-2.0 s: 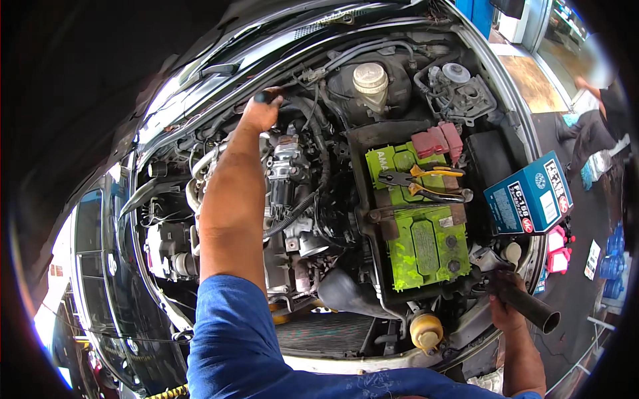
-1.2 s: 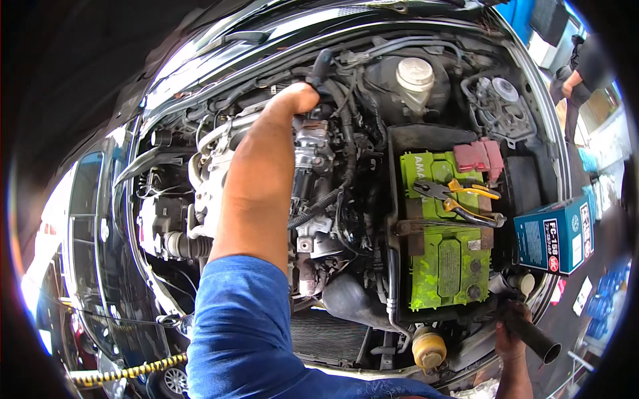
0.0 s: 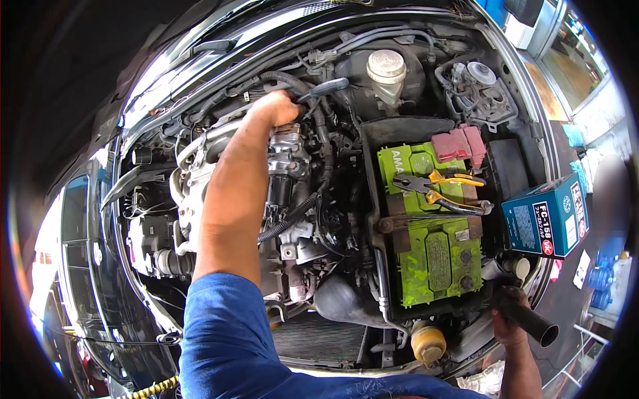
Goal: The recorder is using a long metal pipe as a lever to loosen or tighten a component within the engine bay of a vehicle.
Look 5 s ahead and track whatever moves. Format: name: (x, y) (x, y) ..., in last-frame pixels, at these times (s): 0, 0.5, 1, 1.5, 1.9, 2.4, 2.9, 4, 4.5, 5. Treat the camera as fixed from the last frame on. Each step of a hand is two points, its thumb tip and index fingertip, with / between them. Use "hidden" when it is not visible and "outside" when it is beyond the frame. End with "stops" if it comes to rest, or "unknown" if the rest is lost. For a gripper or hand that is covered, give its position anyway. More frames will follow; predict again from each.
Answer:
long metal pipe: (529, 319) (528, 320) (525, 319) (525, 323) (526, 319) (526, 322) (524, 326) (482, 289) (515, 297) outside
ratchet wrench with black grip: (319, 90) (319, 92) (319, 89) (267, 75) (265, 79) (278, 79) (285, 86) (188, 325) outside (412, 379)
left hand: (302, 109)/(296, 105) (307, 107)/(292, 105) (297, 105)/(294, 99) (288, 95)/(284, 100) (285, 98)/(279, 102) (295, 95)/(281, 97) (284, 111)/(276, 109) (224, 312)/(240, 303) (343, 397)/(341, 383) (392, 397)/(399, 381)
right hand: (495, 310)/(507, 290) (493, 313)/(506, 291) (491, 312)/(507, 291) (490, 313)/(502, 294) (489, 313)/(500, 298) (490, 312)/(506, 292) (488, 316)/(504, 294) (480, 306)/(490, 285) (487, 327)/(498, 309) outside

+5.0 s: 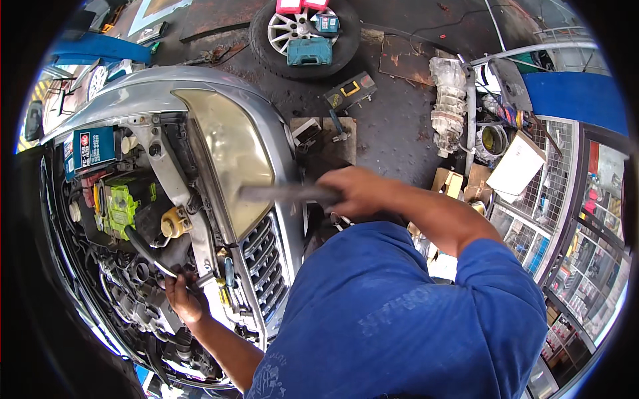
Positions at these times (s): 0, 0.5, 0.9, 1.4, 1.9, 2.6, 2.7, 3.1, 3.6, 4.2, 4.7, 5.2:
long metal pipe: (292, 194) (416, 99) (365, 98) (373, 127) (364, 146) (325, 168) (326, 168) (337, 167) stops
ratchet wrench with black grip: (158, 261) (174, 233) (191, 267) (360, 145) (339, 161) (325, 172) (326, 172) stops
keys on a carabiner: hidden (361, 232) (361, 232) hidden hidden hidden hidden hidden hidden (451, 124) (458, 76) (453, 80)
left hand: (179, 277)/(176, 264) (198, 260)/(191, 235) (227, 279)/(207, 257) (374, 152)/(347, 146) (375, 143)/(364, 151) (338, 170)/(330, 177) (338, 168)/(329, 176) (406, 172)/(400, 170) (434, 160)/(430, 158) (446, 128)/(443, 128) (444, 95)/(439, 90) (445, 90)/(444, 87)
right hand: (331, 211)/(321, 188) (415, 137)/(423, 132) (393, 118)/(393, 102) (396, 139)/(380, 125) (425, 140)/(415, 136) (459, 173)/(452, 171) (458, 174)/(452, 172) (449, 171)/(443, 169) (449, 158)/(438, 156) (454, 127)/(449, 126) (449, 77)/(444, 72) (453, 81)/(447, 74)

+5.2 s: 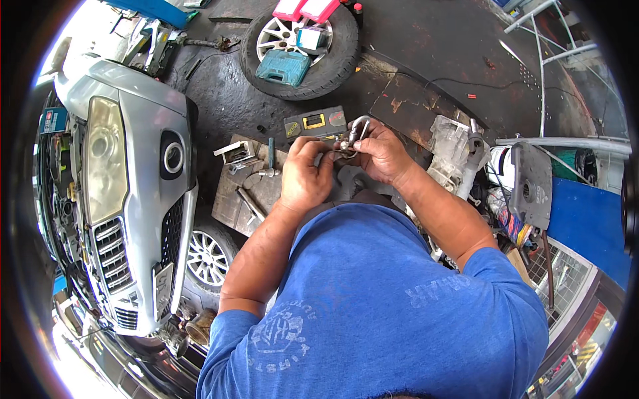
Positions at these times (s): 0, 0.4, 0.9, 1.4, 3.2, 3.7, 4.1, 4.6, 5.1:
keys on a carabiner: (352, 140) (348, 142) (354, 132) (357, 136) (348, 136) (346, 142) (337, 136) (324, 163) (334, 162)
left hand: (330, 156)/(329, 150) (326, 161)/(327, 153) (336, 148)/(338, 135) (339, 136)/(338, 131) (340, 128)/(338, 129) (338, 130)/(338, 125) (324, 134)/(328, 130) (319, 158)/(320, 156) (323, 152)/(324, 154)
right hand: (356, 141)/(351, 126) (346, 147)/(345, 125) (350, 133)/(348, 114) (353, 147)/(347, 119) (356, 140)/(357, 119) (358, 147)/(356, 139) (346, 135)/(343, 130) (329, 166)/(326, 162) (332, 159)/(332, 162)

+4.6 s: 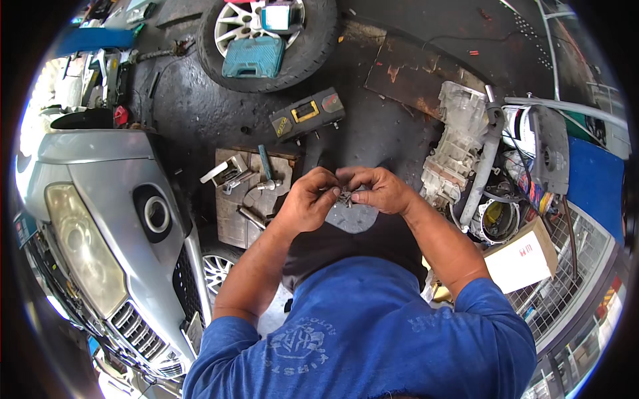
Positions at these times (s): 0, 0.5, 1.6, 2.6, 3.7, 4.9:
keys on a carabiner: (345, 196) (342, 160) (334, 141) (329, 147) (350, 110) (347, 105)
left hand: (338, 191)/(337, 187) (326, 150)/(328, 152) (315, 133)/(316, 133) (322, 136)/(320, 137) (319, 139)/(316, 134) (294, 123)/(289, 121)
right hand: (351, 197)/(346, 192) (338, 157)/(339, 160) (332, 143)/(334, 140) (324, 136)/(323, 141) (336, 100)/(345, 93) (333, 93)/(342, 87)

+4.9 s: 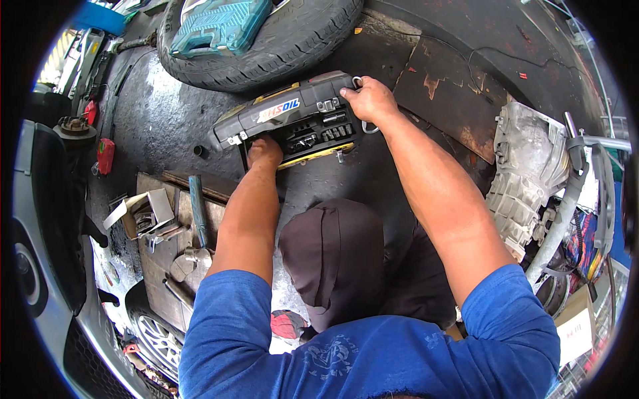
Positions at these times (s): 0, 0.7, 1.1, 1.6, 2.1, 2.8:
keys on a carabiner: (366, 118) (325, 174) (321, 174) (316, 177) (308, 197) (327, 198)
left hand: (271, 147)/(263, 144) (317, 171)/(311, 166) (303, 164)/(301, 157) (290, 154)/(283, 138) stops
right hand: (343, 92)/(359, 87) (327, 187)/(322, 170) (313, 182)/(320, 175) (311, 179)/(318, 171) (310, 178)/(303, 183) (326, 185)/(321, 190)

